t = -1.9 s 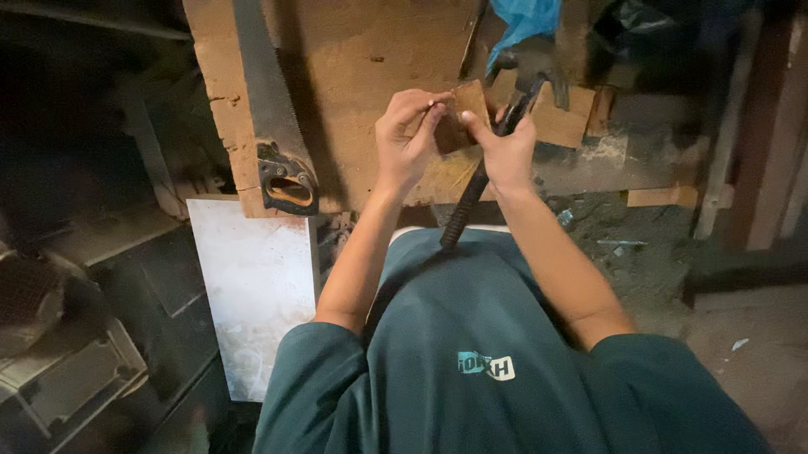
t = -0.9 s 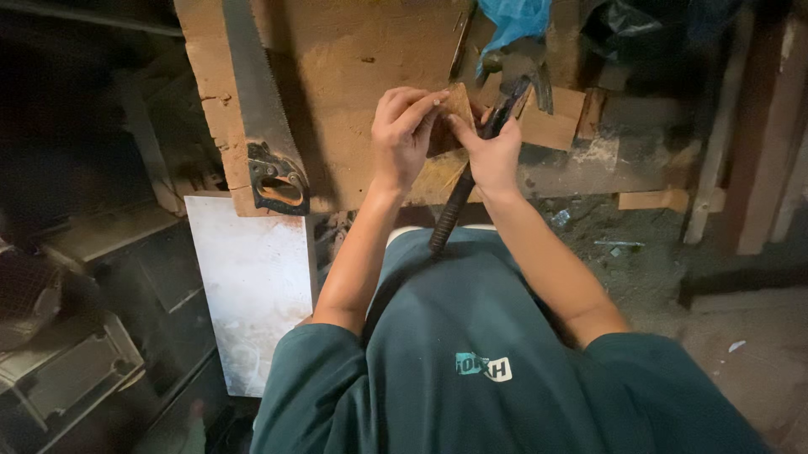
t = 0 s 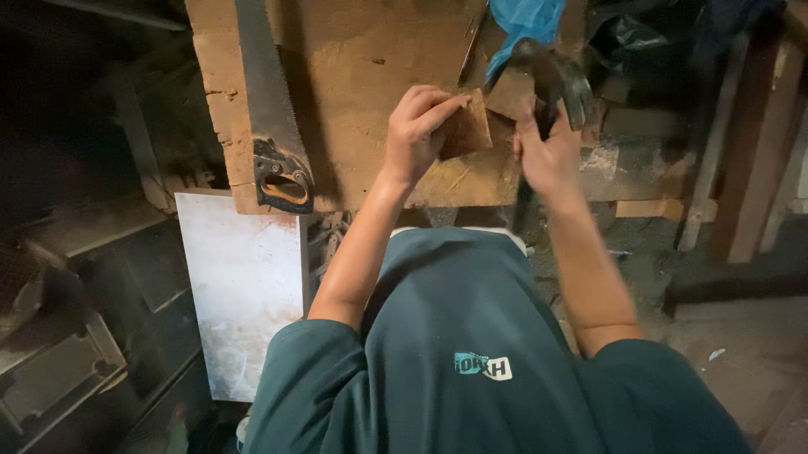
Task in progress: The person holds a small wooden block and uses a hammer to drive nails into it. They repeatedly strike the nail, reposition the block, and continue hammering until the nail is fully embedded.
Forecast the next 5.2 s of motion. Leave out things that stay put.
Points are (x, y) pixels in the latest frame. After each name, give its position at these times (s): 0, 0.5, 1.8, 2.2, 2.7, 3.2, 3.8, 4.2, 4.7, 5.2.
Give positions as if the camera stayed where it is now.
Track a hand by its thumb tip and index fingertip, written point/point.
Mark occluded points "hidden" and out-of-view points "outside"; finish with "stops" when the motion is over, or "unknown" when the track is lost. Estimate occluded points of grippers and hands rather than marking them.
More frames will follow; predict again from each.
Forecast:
black-handled claw hammer: (547, 107) (532, 148) (513, 143) (515, 141) (510, 122) (483, 85) (484, 79) (476, 77) (481, 96) (495, 83)
small wooden block: (465, 124) (462, 136) (464, 149) (467, 147) (457, 127) (440, 112) (435, 106) (442, 106) (439, 114) (436, 111)
metal nail: (461, 103) hidden hidden hidden hidden hidden hidden hidden hidden (430, 93)
left hand: (448, 117)/(462, 96) (452, 120)/(456, 104) (455, 132)/(458, 123) (455, 135)/(460, 119) (454, 126)/(431, 86) (437, 107)/(405, 89) (430, 109)/(412, 101) (438, 111)/(419, 102) (431, 111)/(408, 103) (430, 115)/(410, 106)
right hand: (524, 109)/(524, 114) (515, 158)/(510, 145) (500, 158)/(508, 145) (502, 153)/(508, 135) (497, 137)/(502, 125) (478, 110)/(482, 82) (475, 102)/(479, 82) (478, 100)/(476, 75) (474, 117)/(472, 100) (477, 101)/(479, 99)

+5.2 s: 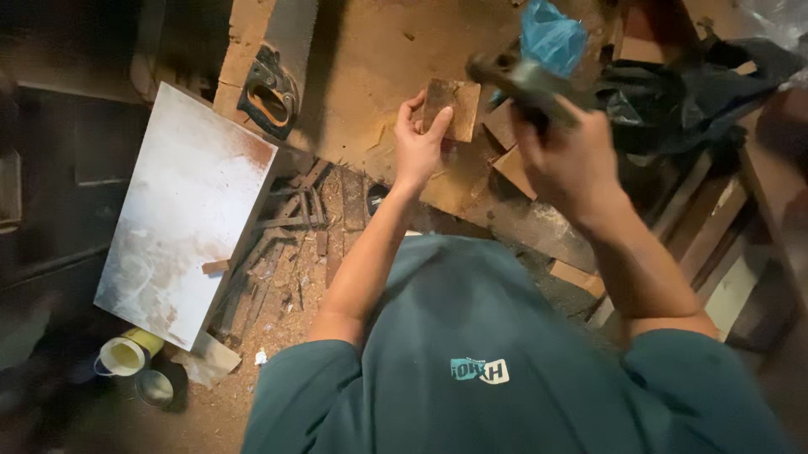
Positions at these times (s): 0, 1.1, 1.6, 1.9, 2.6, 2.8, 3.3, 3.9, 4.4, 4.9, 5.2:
black-handled claw hammer: (533, 98) (595, 71) (534, 111) (567, 89) (511, 103) (538, 90) (497, 98) (593, 109) (529, 106) (501, 102) (518, 105)
right hand: (511, 106)/(511, 107) (556, 110)/(560, 110) (533, 148)/(535, 150) (546, 136)/(551, 143) (514, 138)/(526, 140) (531, 138)/(539, 145) (507, 138)/(528, 143) (551, 145)/(551, 136) (530, 139)/(540, 138) (517, 143)/(535, 144) (531, 138)/(546, 147)

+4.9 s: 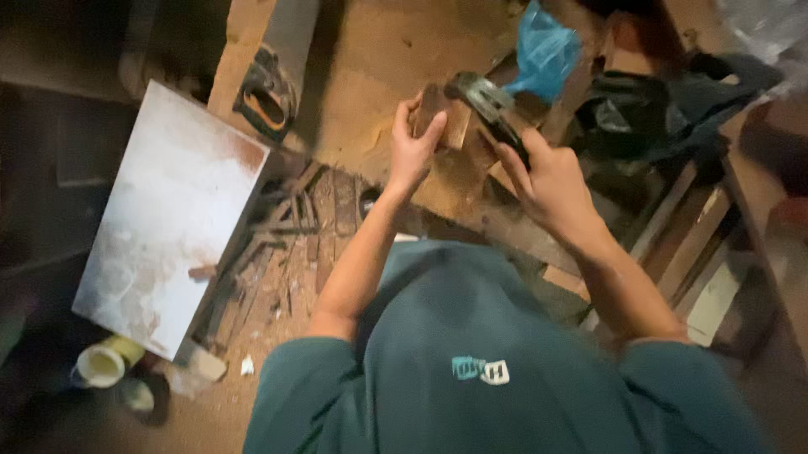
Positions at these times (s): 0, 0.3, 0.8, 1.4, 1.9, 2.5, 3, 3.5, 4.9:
black-handled claw hammer: (494, 117) (510, 121) (496, 119) (587, 125) (567, 123) (563, 123) (539, 125) (510, 119) (546, 102)
left hand: (441, 122)/(431, 107) (440, 122)/(428, 106) (441, 118)/(427, 103) (439, 116)/(426, 99) (442, 126)/(428, 100) (462, 143)/(424, 99) (458, 130)/(416, 97) (473, 129)/(427, 96) (475, 127)/(424, 97)
right hand: (509, 157)/(525, 159) (521, 152)/(535, 162) (508, 154)/(525, 156) (546, 158)/(548, 148) (552, 160)/(559, 163) (554, 154)/(559, 167) (535, 154)/(547, 161) (516, 142)/(523, 130) (550, 134)/(547, 128)

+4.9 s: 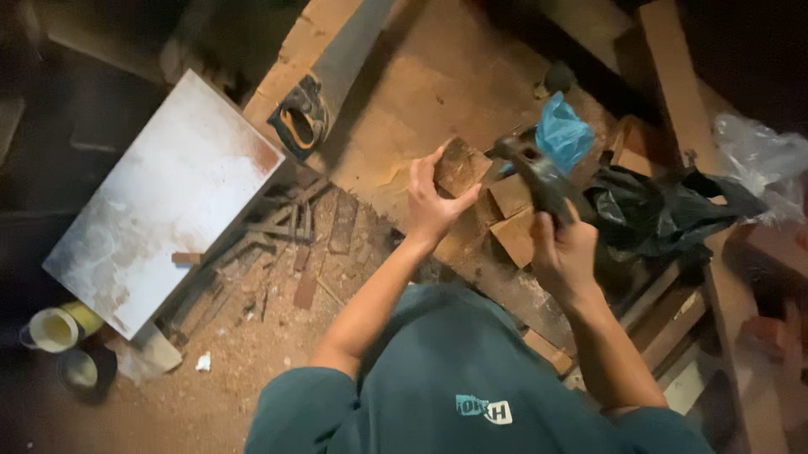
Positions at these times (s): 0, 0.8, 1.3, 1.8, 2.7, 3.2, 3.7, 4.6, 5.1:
black-handled claw hammer: (543, 187) (526, 186) (598, 191) (536, 185) (514, 176) (584, 196) (571, 207) (530, 172) (612, 193)
right hand: (540, 214)/(538, 208) (527, 212)/(534, 205) (549, 210)/(550, 207) (550, 217)/(562, 212) (522, 210)/(534, 211) (556, 216)/(552, 214) (557, 218)/(572, 210) (534, 212)/(540, 217) (569, 216)/(561, 214)

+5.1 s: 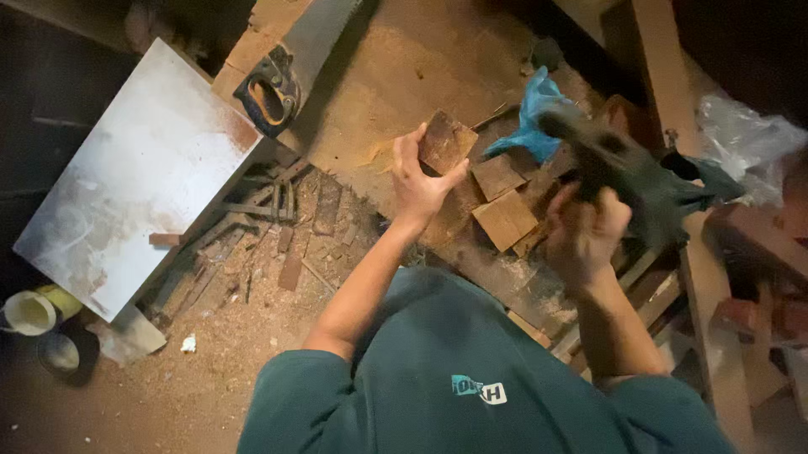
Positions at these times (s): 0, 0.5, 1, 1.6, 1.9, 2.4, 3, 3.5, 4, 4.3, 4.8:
black-handled claw hammer: (603, 170) (572, 149) (495, 150) (563, 138) (579, 139) (495, 150) (523, 146) (557, 135) (557, 140) (552, 146) (545, 159)
small wooden block: (447, 144) (447, 149) (443, 144) (445, 148) (446, 144) (442, 146) (444, 137) (453, 134) (452, 127) (446, 146) (468, 158)
metal nail: (454, 131) hidden hidden (452, 135) (453, 131) (452, 126) (452, 119) (470, 107) (486, 117) (496, 125) (513, 138)
left hand: (466, 164)/(426, 127) (465, 164)/(426, 127) (466, 164)/(424, 127) (462, 163)/(422, 127) (463, 164)/(421, 126) (466, 166)/(425, 130) (461, 158)/(427, 120) (447, 134)/(456, 115) (443, 141)/(459, 106) (443, 146)/(469, 118) (465, 132)/(486, 128)
right hand: (560, 194)/(552, 193) (548, 182)/(547, 180) (505, 190)/(519, 195) (531, 164)/(531, 177) (534, 165)/(539, 174) (501, 173)/(515, 182) (483, 165)/(506, 160) (502, 155)/(524, 147) (498, 157)/(524, 163) (496, 157)/(515, 151) (504, 166)/(512, 159)

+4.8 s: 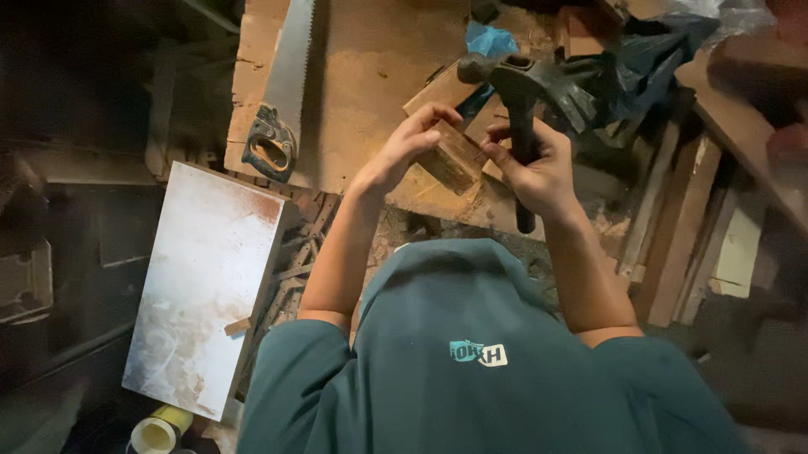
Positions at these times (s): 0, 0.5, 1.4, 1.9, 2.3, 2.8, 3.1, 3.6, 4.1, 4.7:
black-handled claw hammer: (521, 120) (554, 119) (523, 172) (504, 208) (505, 219) (495, 222) (508, 219) (477, 224) (478, 217) (464, 230)
small wooden block: (453, 155) (484, 137) (484, 211) (448, 235) (448, 234) (451, 236) (449, 233) (441, 237) (440, 234) (432, 237)
metal nail: (483, 117) (503, 119) (467, 195) (455, 219) (456, 217) hidden hidden hidden hidden hidden
left hand: (437, 135)/(456, 119) (501, 181)/(465, 101) (501, 215)/(472, 201) (455, 235)/(434, 233) (453, 234)/(433, 234) (454, 235)/(438, 234) (447, 235)/(438, 235) (443, 237)/(434, 238) (441, 238)/(431, 239) (436, 238)/(428, 240)
right hand: (488, 146)/(492, 136) (523, 113)/(529, 114) (506, 193)/(512, 191) (509, 220)/(510, 224) (510, 232)/(516, 238) (506, 235)/(503, 229) (507, 237)/(503, 229) (499, 237)/(503, 228) (495, 235)/(494, 228) (483, 236)/(496, 228)

